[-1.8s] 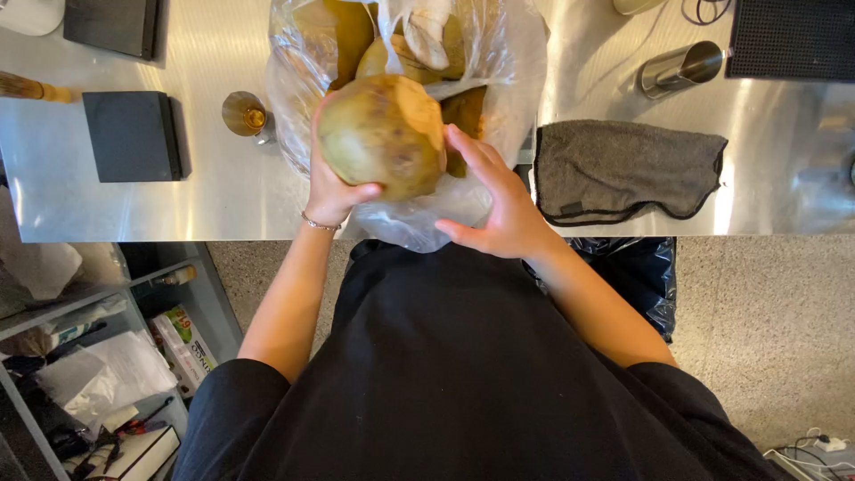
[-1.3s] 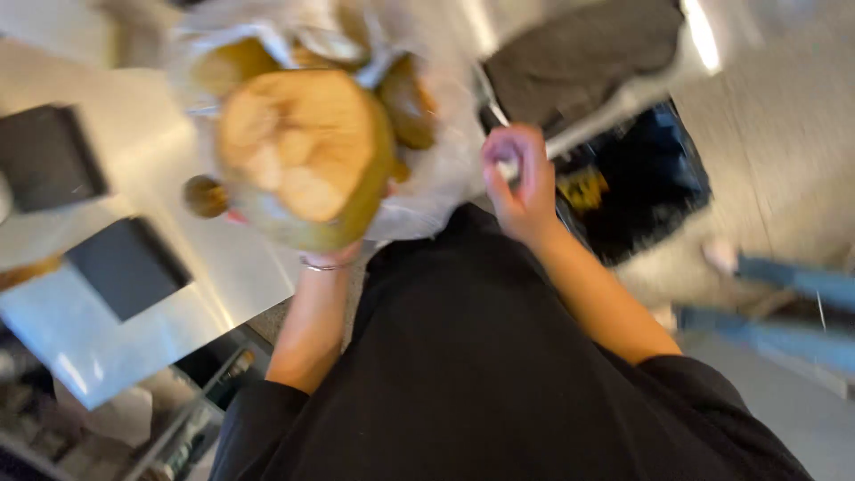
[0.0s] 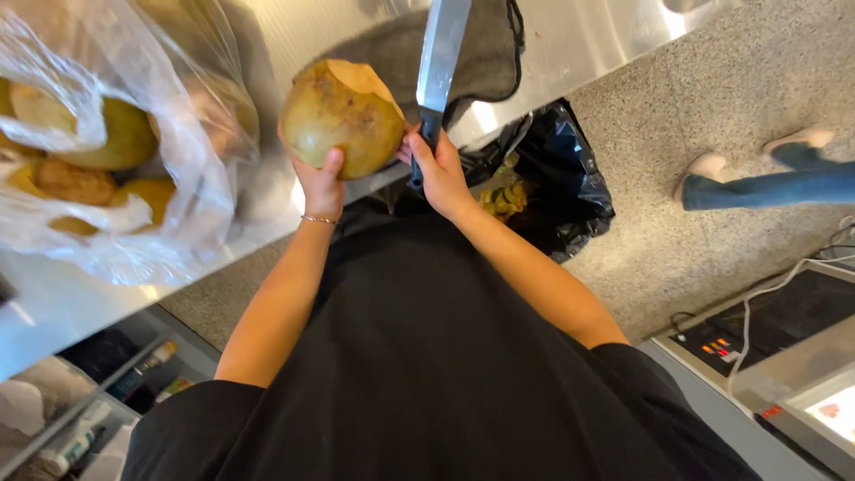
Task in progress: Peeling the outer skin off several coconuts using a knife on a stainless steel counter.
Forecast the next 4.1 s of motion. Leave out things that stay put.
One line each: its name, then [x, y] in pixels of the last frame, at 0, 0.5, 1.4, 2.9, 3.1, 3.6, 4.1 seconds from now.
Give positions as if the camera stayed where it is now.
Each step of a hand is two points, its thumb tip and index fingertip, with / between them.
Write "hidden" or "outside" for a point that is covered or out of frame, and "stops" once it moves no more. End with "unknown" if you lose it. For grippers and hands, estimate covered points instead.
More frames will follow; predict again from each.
green coconut: [342, 120] [365, 132] [344, 106] [342, 97] [341, 92] [340, 97] [349, 96]
long knife with black handle: [436, 80] [441, 58] [393, 81] [362, 76] [372, 98] [371, 88] [388, 93]
left hand: [339, 154]/[292, 111] [356, 165]/[305, 110] [358, 131]/[321, 73] [365, 112]/[329, 61] [362, 104]/[323, 51] [357, 97]/[322, 49] [363, 99]/[333, 49]
right hand: [419, 137]/[415, 136] [424, 122]/[418, 107] [414, 176]/[421, 149] [390, 146]/[401, 143] [401, 167]/[413, 164] [401, 150]/[416, 144] [402, 149]/[417, 144]

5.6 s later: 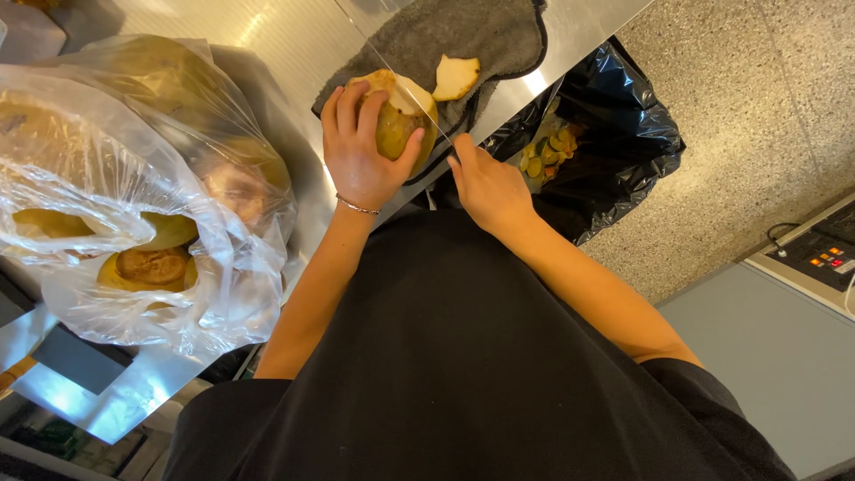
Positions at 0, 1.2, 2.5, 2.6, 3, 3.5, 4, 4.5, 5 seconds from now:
green coconut: [393, 123] [401, 117] [395, 143] [392, 134] [389, 128] [386, 120] [384, 118] [387, 111] [355, 111]
long knife with black handle: [415, 100] [434, 95] [465, 87] [459, 85] [428, 87] [409, 103] [420, 105] [419, 99] [440, 101]
left hand: [418, 131]/[385, 96] [420, 123]/[394, 87] [399, 156]/[355, 93] [389, 140]/[352, 100] [418, 157]/[382, 106] [424, 148]/[386, 106] [418, 140]/[381, 98] [417, 135]/[389, 99] [360, 117]/[319, 76]
right hand: [452, 163]/[464, 155] [455, 150]/[468, 137] [467, 161]/[463, 149] [459, 158]/[459, 146] [465, 173]/[479, 160] [458, 187]/[471, 175] [452, 163]/[461, 143] [447, 158]/[458, 148] [468, 177]/[480, 161]

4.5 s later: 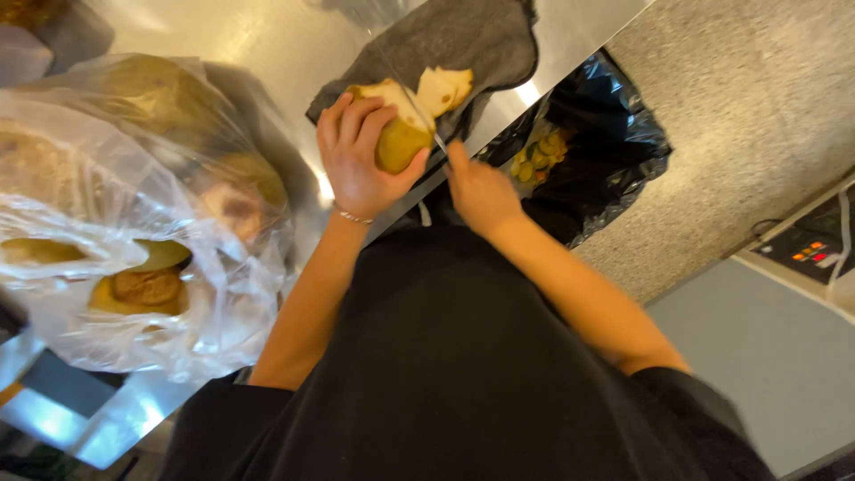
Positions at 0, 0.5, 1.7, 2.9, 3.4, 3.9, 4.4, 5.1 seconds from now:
green coconut: [391, 126] [359, 125] [378, 134] [371, 126] [366, 129] [363, 126] [375, 135] [391, 144]
long knife with black handle: [419, 114] [439, 115] [409, 122] [410, 119] [411, 125] [407, 117] [394, 106] [410, 109]
left hand: [420, 148]/[393, 114] [365, 131]/[326, 93] [403, 144]/[366, 118] [398, 132]/[368, 107] [395, 134]/[365, 106] [388, 124]/[356, 99] [382, 119]/[355, 94] [395, 117]/[357, 85]
right hand: [447, 170]/[457, 160] [466, 188]/[478, 172] [439, 177]/[450, 166] [452, 183]/[463, 170] [452, 194]/[460, 177] [440, 166]/[452, 160] [444, 165]/[459, 155] [454, 168]/[469, 146]

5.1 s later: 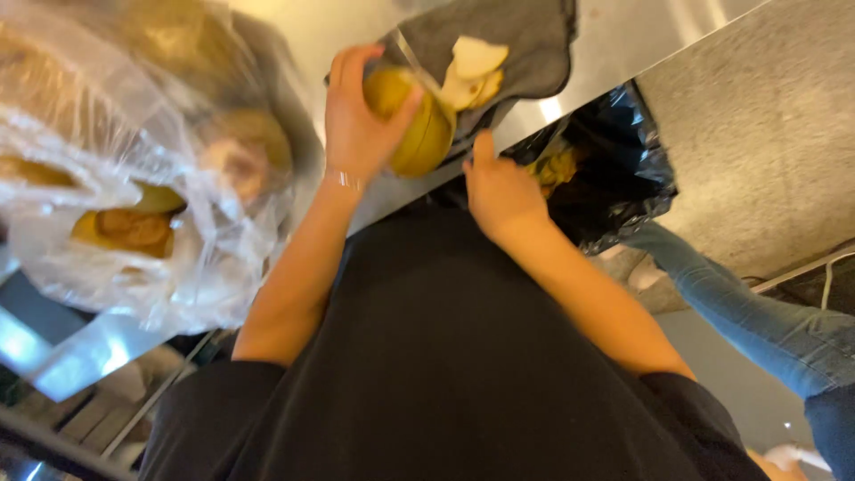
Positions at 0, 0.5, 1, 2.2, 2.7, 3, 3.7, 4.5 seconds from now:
green coconut: [406, 120] [398, 110] [400, 109] [405, 113] [407, 117] [398, 118] [393, 110] [379, 105]
long knife with black handle: [430, 87] [417, 93] [412, 80] [418, 73] [453, 93] [480, 66] [452, 56] [392, 66]
left hand: [415, 92]/[380, 51] [426, 153]/[372, 71] [427, 152]/[376, 67] [423, 158]/[398, 78] [432, 165]/[398, 89] [423, 171]/[377, 92] [431, 150]/[370, 96] [416, 138]/[385, 93]
right hand: [466, 156]/[485, 136] [469, 174]/[487, 152] [457, 144]/[475, 134] [464, 143]/[478, 130] [470, 144]/[485, 119] [484, 143]/[492, 135] [470, 145]/[479, 125] [455, 150]/[459, 139]

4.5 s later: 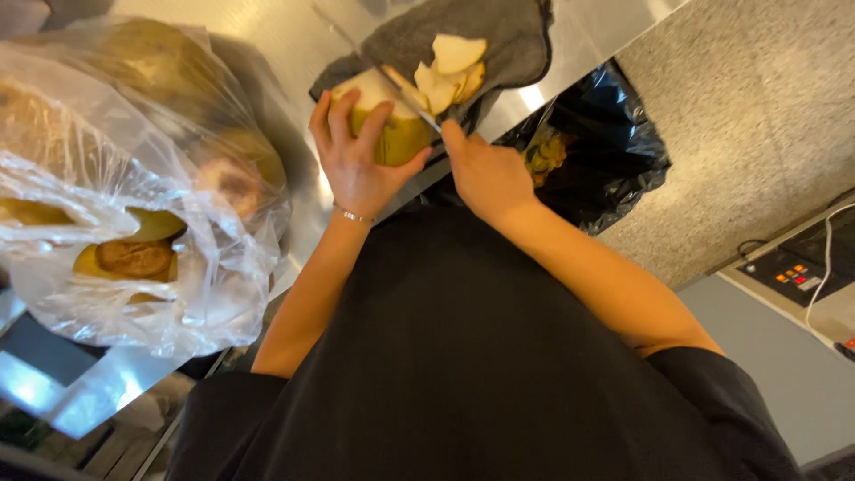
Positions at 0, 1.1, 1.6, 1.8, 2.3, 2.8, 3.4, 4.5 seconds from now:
green coconut: [383, 120] [403, 117] [404, 111] [382, 106] [379, 103] [395, 115] [405, 118] [418, 128]
long knife with black handle: [391, 81] [411, 80] [415, 66] [459, 123] [408, 80] [436, 111] [437, 106] [484, 123]
left hand: [421, 149]/[388, 109] [429, 145]/[401, 101] [420, 142]/[394, 90] [394, 134]/[359, 73] [422, 137]/[374, 75] [421, 145]/[377, 80] [425, 142]/[381, 63] [430, 167]/[402, 73]
right hand: [458, 156]/[461, 146] [460, 145]/[470, 139] [464, 135]/[470, 127] [498, 165]/[505, 154] [467, 148]/[473, 136] [485, 175]/[493, 170] [493, 173]/[489, 155] [520, 181]/[525, 165]

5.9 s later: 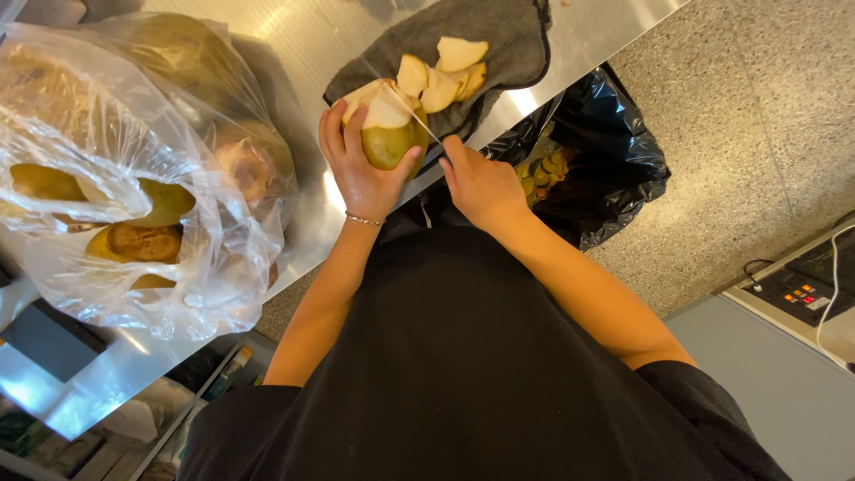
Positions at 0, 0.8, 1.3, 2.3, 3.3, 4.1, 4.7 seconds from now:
green coconut: [383, 128] [374, 125] [383, 123] [401, 135] [398, 128] [398, 115] [384, 113]
long knife with black handle: [418, 118] [404, 98] [408, 95] [435, 113] [421, 107] [414, 82] [426, 101]
left hand: [419, 148]/[362, 108] [412, 144]/[373, 109] [409, 142]/[369, 103] [414, 155]/[386, 108] [428, 141]/[401, 119] [422, 120]/[396, 98] [402, 109]/[342, 53]
right hand: [443, 163]/[452, 150] [448, 167]/[457, 155] [440, 151]/[448, 141] [463, 172]/[472, 154] [455, 175]/[465, 166] [456, 154]/[465, 143] [466, 182]/[479, 173]

